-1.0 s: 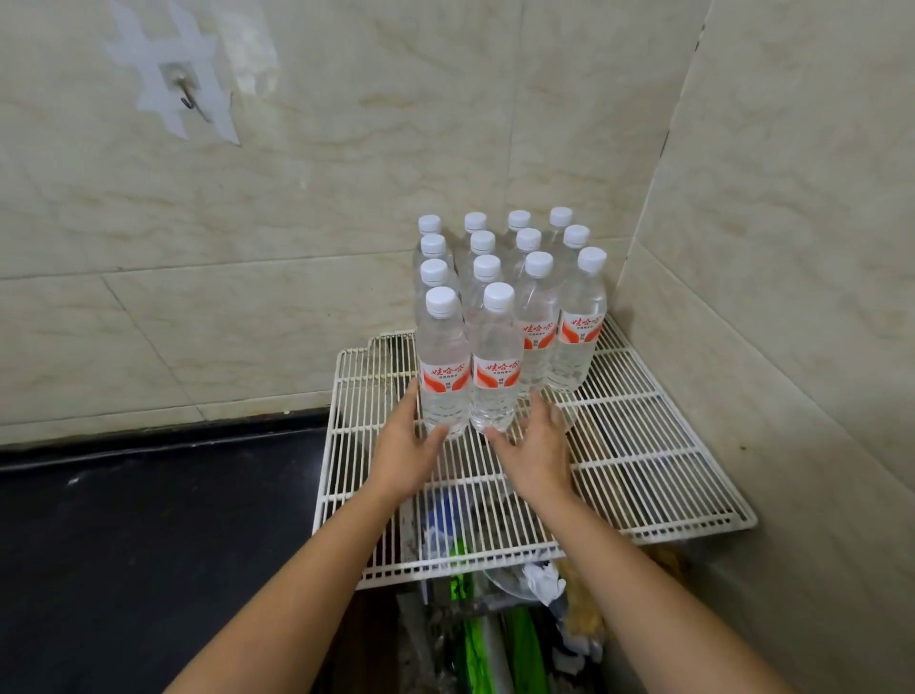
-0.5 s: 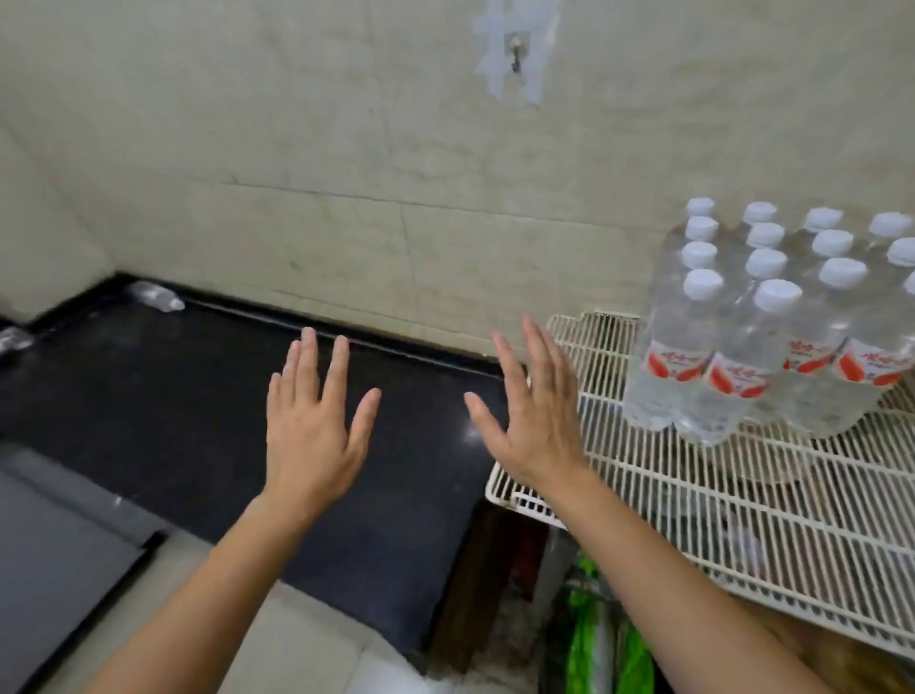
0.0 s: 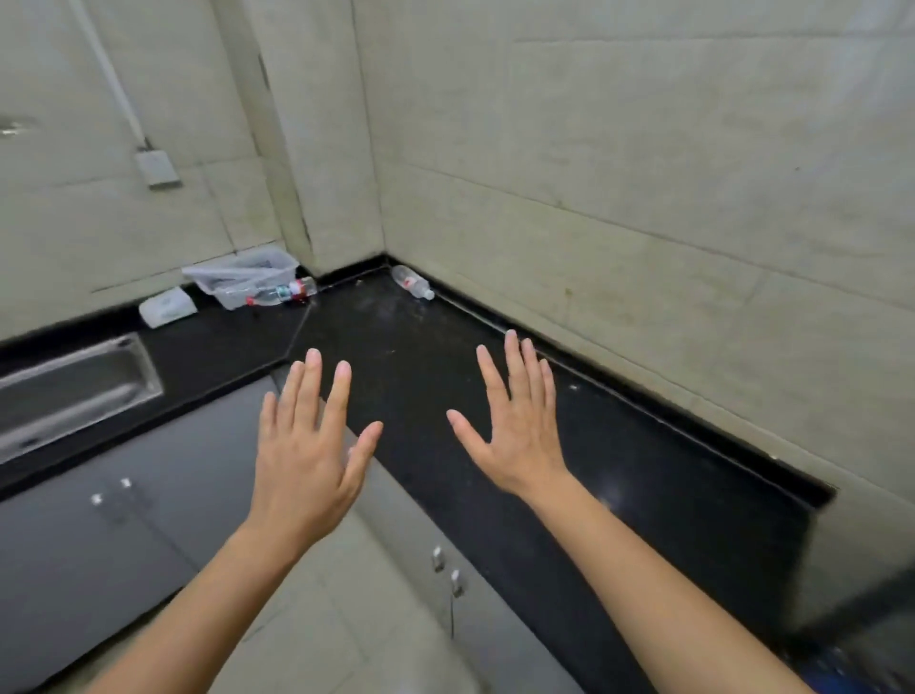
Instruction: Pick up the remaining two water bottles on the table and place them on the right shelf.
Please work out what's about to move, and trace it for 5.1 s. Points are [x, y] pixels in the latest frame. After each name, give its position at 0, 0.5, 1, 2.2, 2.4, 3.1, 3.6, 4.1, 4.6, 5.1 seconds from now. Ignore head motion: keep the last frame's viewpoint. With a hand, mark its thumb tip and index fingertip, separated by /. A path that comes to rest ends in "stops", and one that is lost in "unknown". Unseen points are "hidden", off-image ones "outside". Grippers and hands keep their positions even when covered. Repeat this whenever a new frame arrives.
clear water bottle with white cap: [412, 282] [412, 282] [412, 282] [410, 281] [401, 285] [371, 276] [369, 278] [372, 280] [370, 289] [378, 302]
water bottle with red cap: [283, 293] [283, 293] [283, 293] [283, 293] [283, 293] [283, 293] [282, 292] [289, 308] [321, 302] [344, 306]
left hand: [371, 425]/[337, 371] [286, 340]/[263, 308] [301, 268]/[288, 253] [345, 321]/[351, 306] [345, 320]/[351, 306] [326, 332]/[335, 322] [300, 304]/[297, 287] [290, 312]/[302, 286] [309, 295]/[323, 285] [335, 302]/[346, 305]
right hand: [455, 410]/[486, 347] [355, 340]/[376, 297] [348, 274]/[366, 251] [414, 301]/[432, 293] [401, 304]/[414, 304] [386, 255]/[382, 265] [357, 276]/[381, 270] [362, 275]/[389, 272] [363, 284]/[387, 284] [372, 295]/[395, 301]

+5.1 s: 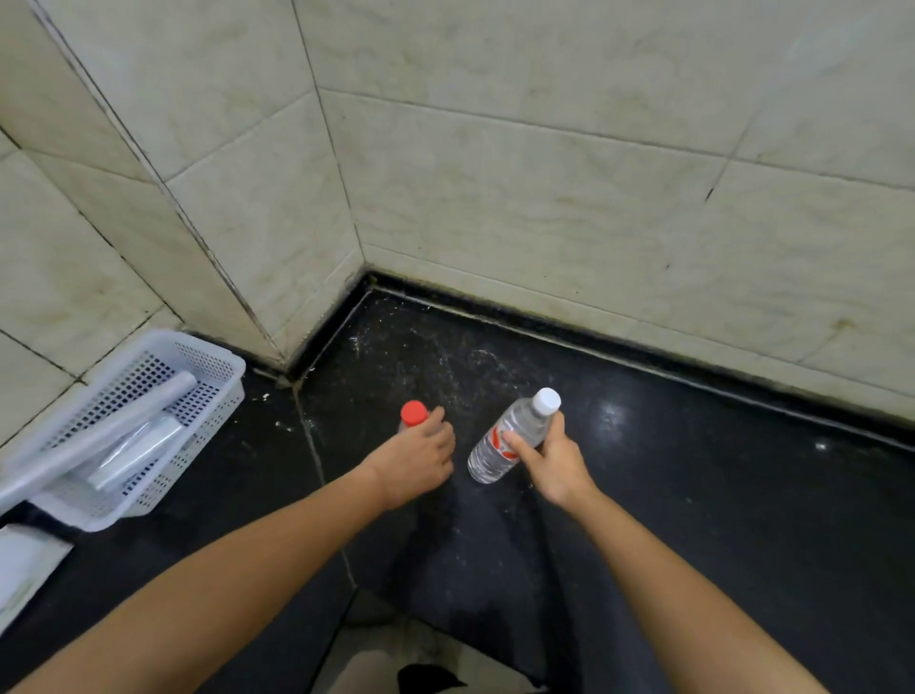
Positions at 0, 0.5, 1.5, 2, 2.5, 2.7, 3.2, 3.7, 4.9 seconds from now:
clear water bottle with white cap: [512, 436] [497, 450] outside hidden hidden hidden hidden hidden hidden
water bottle with red cap: [415, 442] [425, 446] outside hidden hidden hidden hidden hidden hidden
left hand: [415, 459]/[434, 452] [439, 431]/[426, 410] outside unknown
right hand: [506, 434]/[534, 417] [483, 456]/[512, 412] outside unknown

